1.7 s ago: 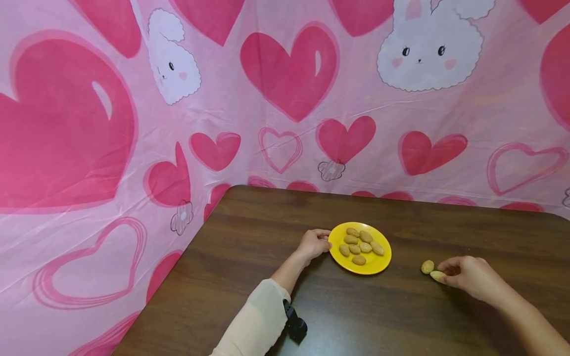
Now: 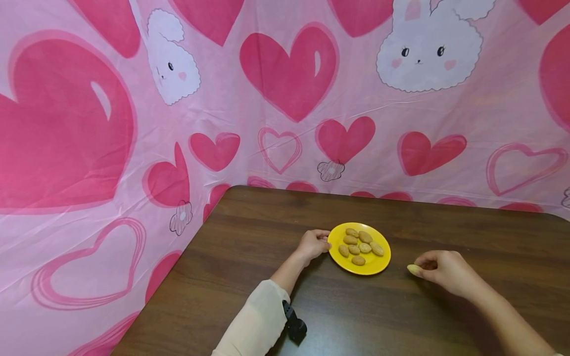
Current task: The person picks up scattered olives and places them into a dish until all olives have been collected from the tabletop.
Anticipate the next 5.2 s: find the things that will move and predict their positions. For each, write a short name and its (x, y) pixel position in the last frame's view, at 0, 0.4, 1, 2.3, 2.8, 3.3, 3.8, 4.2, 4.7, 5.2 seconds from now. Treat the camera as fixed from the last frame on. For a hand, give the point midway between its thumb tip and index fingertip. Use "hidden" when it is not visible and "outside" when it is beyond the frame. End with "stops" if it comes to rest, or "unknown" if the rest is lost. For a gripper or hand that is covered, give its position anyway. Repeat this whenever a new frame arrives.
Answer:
pale yellow-green olive: (415, 270) (403, 265) (385, 261) (367, 257) stops
right hand: (417, 274) (404, 268) (384, 264) (369, 260) (368, 261) (374, 259) (390, 255) (403, 256) (421, 256) (428, 259)

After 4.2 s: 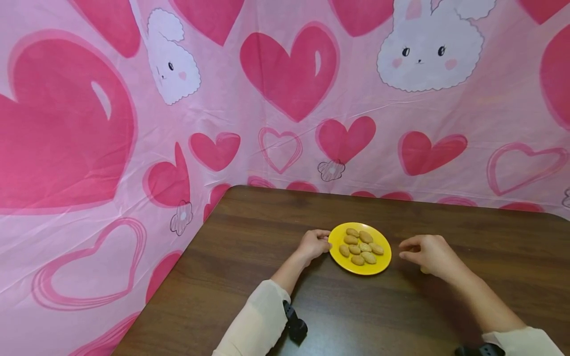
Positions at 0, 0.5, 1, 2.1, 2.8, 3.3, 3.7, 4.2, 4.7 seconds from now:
yellow-brown olive: (428, 266) (428, 266) (428, 266) (428, 269) (426, 266) (413, 255) (400, 247) (389, 237) (372, 234)
right hand: (403, 256) (421, 256) (429, 259) (432, 270) (429, 269) (415, 258) (403, 249) (392, 239) (374, 236)

